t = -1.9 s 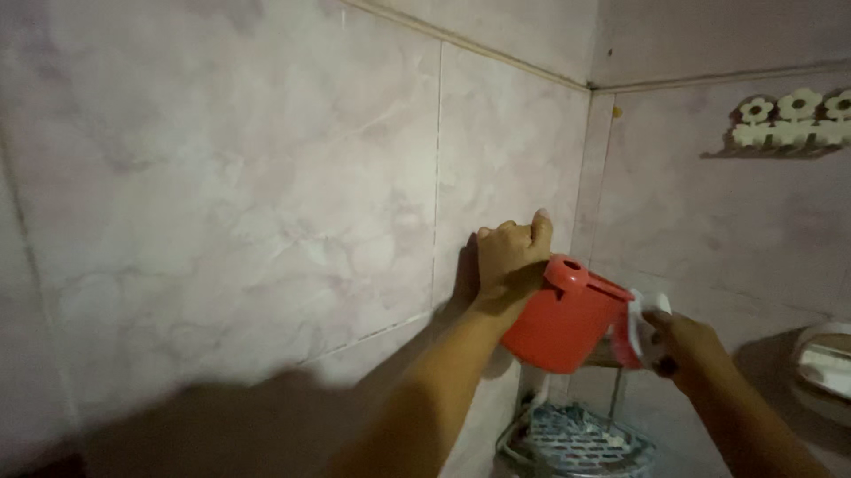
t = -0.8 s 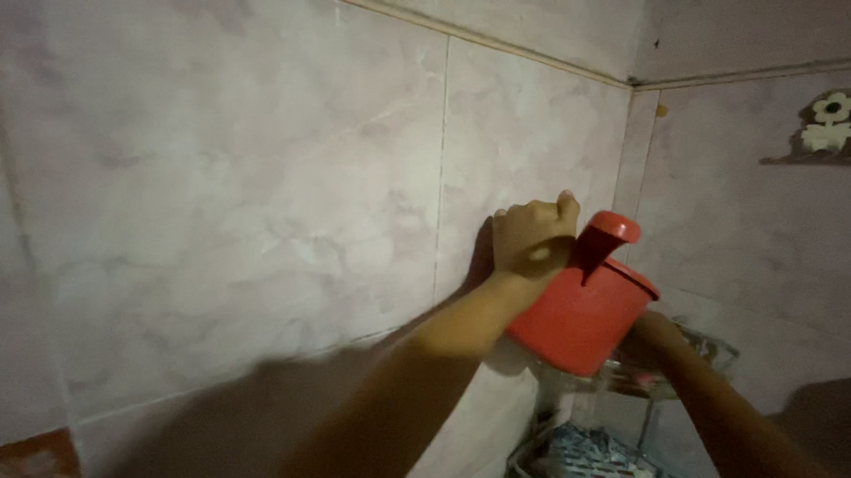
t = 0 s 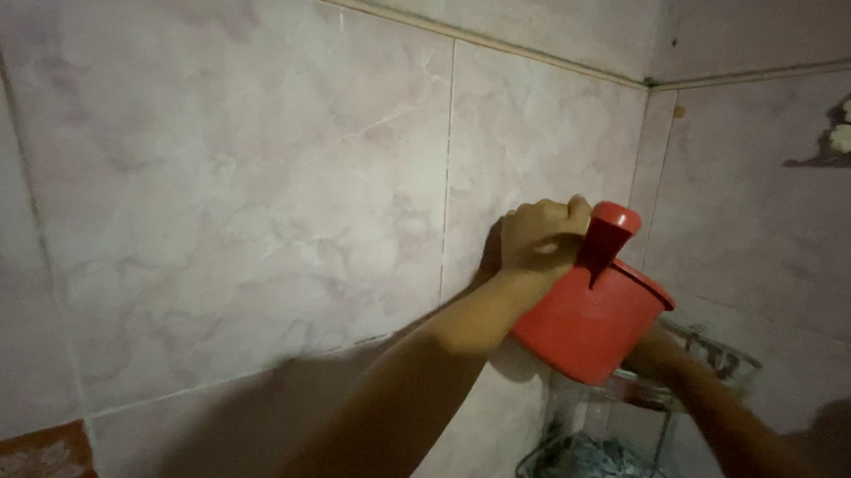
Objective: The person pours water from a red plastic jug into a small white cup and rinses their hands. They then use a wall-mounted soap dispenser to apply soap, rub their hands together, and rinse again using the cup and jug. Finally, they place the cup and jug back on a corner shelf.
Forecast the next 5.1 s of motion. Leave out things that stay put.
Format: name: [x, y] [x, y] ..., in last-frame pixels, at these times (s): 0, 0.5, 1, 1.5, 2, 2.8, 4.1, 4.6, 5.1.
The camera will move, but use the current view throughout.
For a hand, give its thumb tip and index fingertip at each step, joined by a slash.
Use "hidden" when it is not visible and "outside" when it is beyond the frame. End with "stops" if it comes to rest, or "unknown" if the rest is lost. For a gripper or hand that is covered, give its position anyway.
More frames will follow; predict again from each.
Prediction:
red plastic water dipper: [592, 319] [597, 313] [599, 322] [599, 327] [589, 312] [601, 310] [598, 312] [609, 307] [613, 313]
white scrub brush with pink bristles: hidden hidden hidden hidden [643, 371] [660, 377] [646, 381] [659, 380] [647, 385]
left hand: [589, 210]/[569, 228] [592, 179]/[565, 245] [608, 185]/[571, 257] [598, 176]/[577, 259] [586, 162]/[565, 240] [596, 161]/[574, 238] [603, 179]/[587, 200] [604, 165]/[583, 234] [612, 176]/[590, 229]

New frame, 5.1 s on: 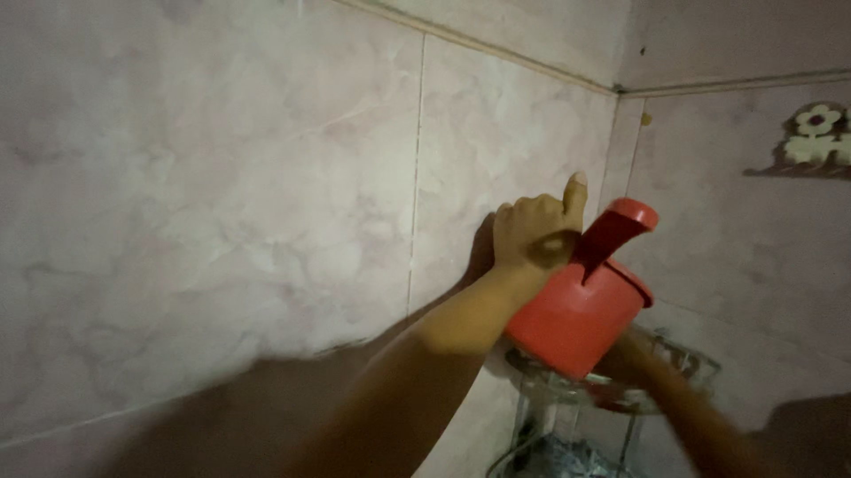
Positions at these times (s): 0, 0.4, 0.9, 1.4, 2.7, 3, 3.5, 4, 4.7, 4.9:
red plastic water dipper: [578, 316] [568, 316] [567, 316] [555, 324] [551, 323] [549, 324] [545, 326] [552, 327] [544, 349] [542, 351]
white scrub brush with pink bristles: [612, 386] [614, 374] [616, 372] [622, 365] [616, 361] [608, 360] [593, 377] [616, 374] [683, 407] [671, 415]
left hand: [580, 183]/[558, 234] [562, 181]/[548, 247] [560, 177]/[540, 244] [555, 184]/[531, 235] [550, 191]/[528, 249] [549, 192]/[526, 249] [548, 193]/[527, 250] [551, 199]/[527, 247] [542, 229]/[519, 276] [537, 235]/[519, 280]
right hand: [583, 350]/[588, 342] [595, 350]/[602, 344] [597, 358]/[610, 345] [604, 367]/[602, 352] [597, 353]/[600, 342] [592, 353]/[596, 340] [573, 351]/[584, 336] [595, 356]/[611, 340] [674, 402]/[706, 421] [661, 409]/[697, 431]

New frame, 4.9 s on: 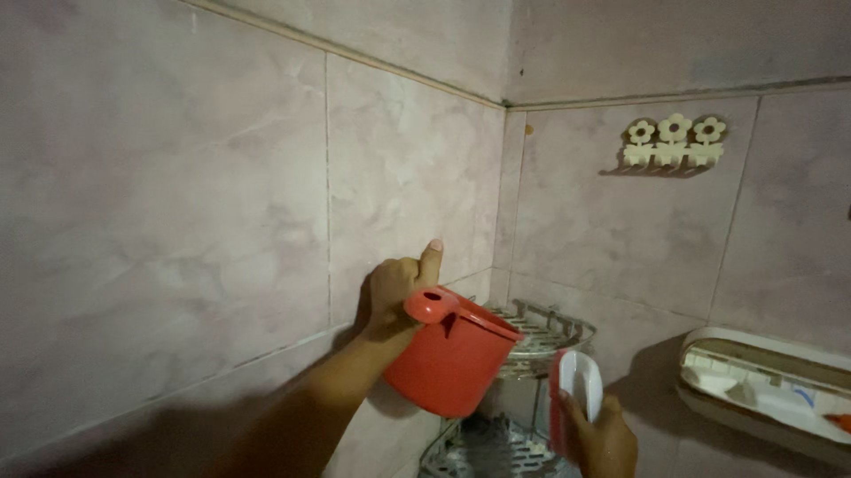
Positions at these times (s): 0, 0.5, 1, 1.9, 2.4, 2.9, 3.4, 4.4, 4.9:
red plastic water dipper: [449, 353] [458, 365] [450, 375] [455, 360] [458, 372] [454, 363] [462, 359] [454, 342] [451, 332]
white scrub brush with pink bristles: [573, 398] [580, 404] [558, 410] [589, 331] [591, 355] [549, 352] [576, 343] [525, 337] [516, 356]
left hand: [439, 248]/[428, 290] [444, 267]/[432, 290] [435, 275]/[421, 307] [450, 263]/[438, 268] [448, 275]/[441, 253] [461, 270]/[448, 251] [458, 257]/[449, 264] [447, 241]/[439, 243] [455, 220]/[442, 231]
right hand: [564, 394]/[595, 409] [567, 398]/[604, 415] [537, 407]/[567, 418] [579, 321]/[608, 342] [570, 347]/[578, 367] [547, 353]/[570, 361] [550, 342]/[576, 343] [516, 333]/[512, 308] [505, 335]/[507, 328]

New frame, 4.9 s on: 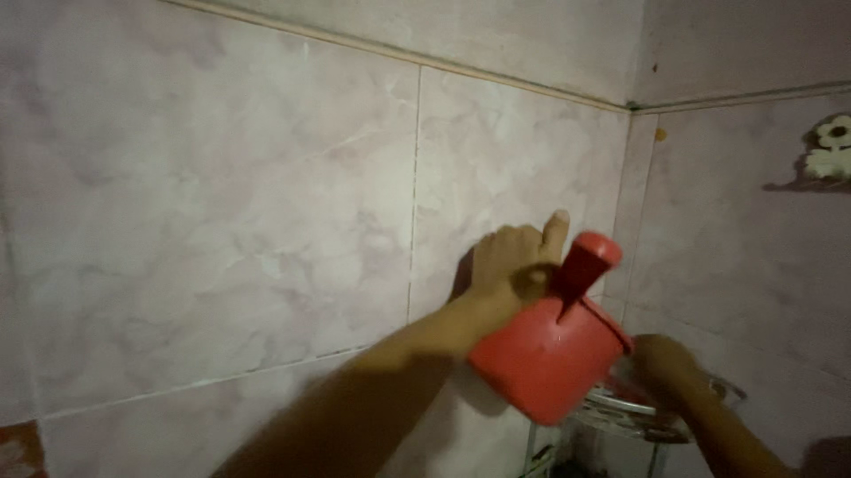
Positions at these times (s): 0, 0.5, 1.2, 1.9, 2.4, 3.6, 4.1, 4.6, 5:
red plastic water dipper: [549, 357] [569, 342] [542, 350] [539, 371] [547, 369] [572, 362] [569, 364] [564, 365] [560, 377]
white scrub brush with pink bristles: [632, 393] [622, 400] [603, 400] [634, 393] [621, 407] [641, 399] stops
left hand: [564, 230]/[548, 241] [565, 203]/[547, 267] [549, 218]/[537, 231] [553, 252]/[544, 238] [554, 239]/[543, 260] [573, 225]/[555, 287] [567, 223]/[549, 289] [565, 226]/[537, 291] [563, 233]/[548, 301]
right hand: [618, 366]/[622, 358] [613, 363]/[617, 357] [589, 355]/[591, 351] [604, 357]/[610, 358] [623, 366]/[630, 363] [648, 231]/[650, 225] [655, 263]/[642, 262] [673, 296]/[649, 305] [638, 339]/[636, 338]

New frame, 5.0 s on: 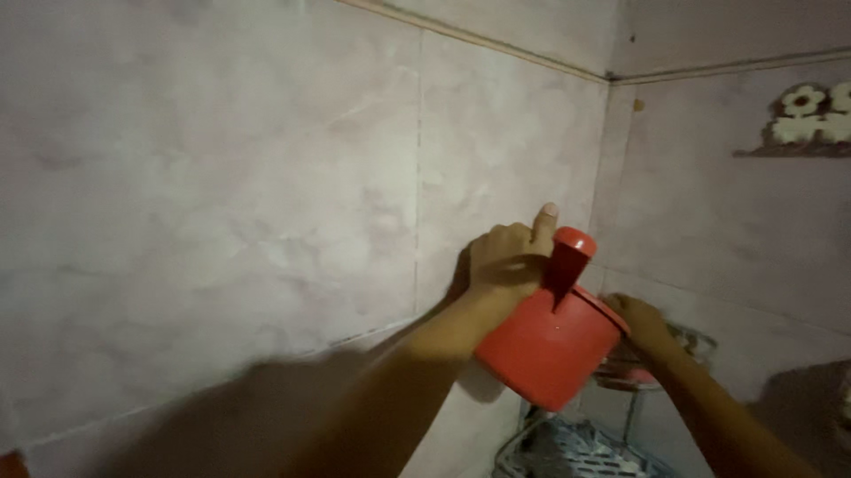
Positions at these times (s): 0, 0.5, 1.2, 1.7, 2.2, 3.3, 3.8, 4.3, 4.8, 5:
white scrub brush with pink bristles: [628, 364] [628, 364] [628, 364] [628, 364] [628, 364] [628, 364] [628, 364] [628, 364] [635, 345] [626, 318]
left hand: [547, 207]/[533, 274] [544, 205]/[529, 270] [541, 210]/[527, 281] [535, 207]/[523, 280] [529, 208]/[518, 280] [576, 198]/[552, 235] [578, 245]/[552, 288] [576, 216]/[553, 277] [580, 218]/[550, 276] [577, 224]/[549, 279]
right hand: [606, 302]/[603, 301] [625, 339]/[635, 289] [637, 351]/[613, 324] [617, 328]/[606, 308] [650, 272]/[604, 317] [658, 241]/[635, 281] [642, 237]/[618, 280] [631, 266]/[619, 283] [600, 324]/[598, 303] [613, 306]/[613, 287]

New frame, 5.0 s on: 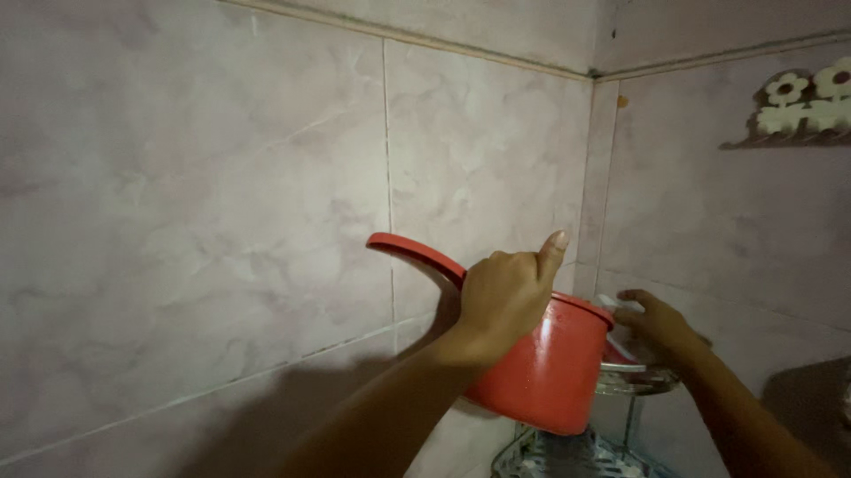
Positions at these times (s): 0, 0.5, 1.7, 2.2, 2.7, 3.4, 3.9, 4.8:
red plastic water dipper: [536, 358] [547, 364] [539, 371] [529, 369] [531, 375] [527, 370] [535, 373] [543, 361]
white scrub brush with pink bristles: [621, 340] [626, 358] hidden hidden hidden hidden hidden hidden
left hand: [563, 238]/[538, 296] [566, 243]/[538, 304] [571, 243]/[538, 310] [570, 251]/[532, 316] [572, 251]/[531, 316] [566, 251]/[529, 312] [572, 247]/[535, 311] [586, 245]/[540, 307]
right hand: [618, 318]/[618, 298] [594, 320]/[593, 304] [599, 313]/[599, 305] [597, 284]/[576, 303] [586, 277]/[558, 300] [589, 276]/[557, 302] [591, 277]/[553, 305] [606, 279]/[569, 309]

